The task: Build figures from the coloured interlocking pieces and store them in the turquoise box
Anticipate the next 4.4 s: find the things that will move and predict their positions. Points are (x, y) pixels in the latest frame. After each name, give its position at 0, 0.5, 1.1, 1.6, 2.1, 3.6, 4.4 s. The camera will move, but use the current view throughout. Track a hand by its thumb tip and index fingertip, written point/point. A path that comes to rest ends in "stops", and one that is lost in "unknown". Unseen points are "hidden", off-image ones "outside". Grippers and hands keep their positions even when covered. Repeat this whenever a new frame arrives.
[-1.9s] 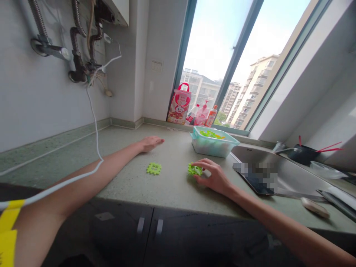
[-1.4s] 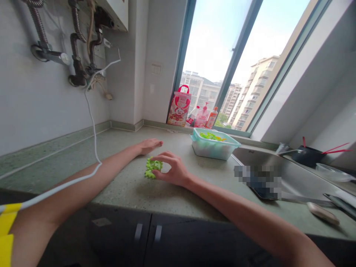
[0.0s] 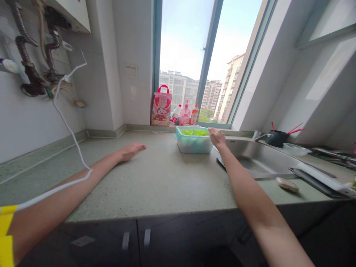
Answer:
turquoise plastic box: (194, 140) (190, 140) (158, 141) (163, 146) stops
white lid with turquoise handle: hidden hidden (196, 134) (196, 134) (195, 133) (164, 133) (165, 134)
pile of coloured interlocking pieces: (194, 133) (190, 132) (158, 133) (159, 133) (159, 133) hidden hidden
left hand: (146, 146)/(146, 149) (146, 146)/(146, 149) (139, 137)/(141, 129) (139, 137)/(144, 134) (138, 138)/(144, 135) (135, 128)/(149, 134) (142, 133)/(149, 131)
right hand: (210, 128)/(209, 129) (205, 131)/(205, 128) (174, 137)/(175, 125) (188, 139)/(192, 134) (187, 136)/(192, 134) (183, 138)/(176, 140) (183, 134)/(178, 138)

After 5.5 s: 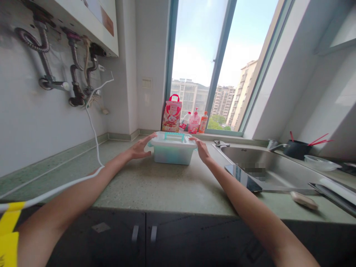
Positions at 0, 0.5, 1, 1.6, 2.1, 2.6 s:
turquoise plastic box: (173, 151) (173, 151) (173, 151) (173, 151) (172, 152) (191, 145)
white lid with turquoise handle: (173, 139) (173, 138) (173, 140) (172, 139) (172, 140) (193, 135)
left hand: (152, 152)/(158, 136) (151, 142)/(156, 138) (152, 140)/(156, 139) (150, 146)/(156, 140) (151, 148)/(156, 136) (145, 149)/(145, 137)
right hand: (196, 138)/(189, 140) (193, 142)/(192, 132) (193, 144)/(187, 132) (190, 143)/(186, 142) (186, 149)/(190, 143) (194, 141)/(202, 142)

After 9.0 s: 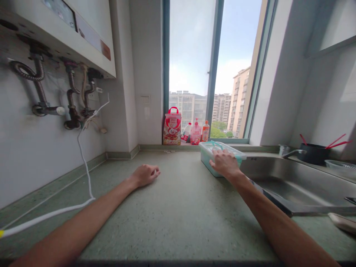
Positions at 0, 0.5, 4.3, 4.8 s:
turquoise plastic box: (219, 161) (204, 160) (172, 183) (172, 183)
white lid with turquoise handle: (221, 150) (205, 149) (172, 165) (171, 164)
left hand: (160, 171)/(158, 174) (154, 161)/(154, 163) unknown
right hand: (212, 158)/(214, 153) (203, 159)/(199, 154) (182, 174)/(178, 169) (176, 171)/(179, 167)

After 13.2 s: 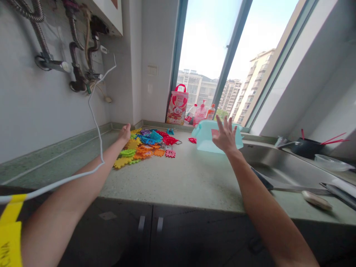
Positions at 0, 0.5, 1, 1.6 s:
turquoise plastic box: (217, 138) (222, 138) (220, 147) (220, 142)
left hand: (128, 124)/(130, 129) (128, 123)/(130, 128) (128, 123)/(131, 128) (159, 134)/(159, 128)
right hand: (215, 136)/(218, 116) (212, 131)/(214, 129) (204, 133)/(207, 133) (206, 138)/(200, 127)

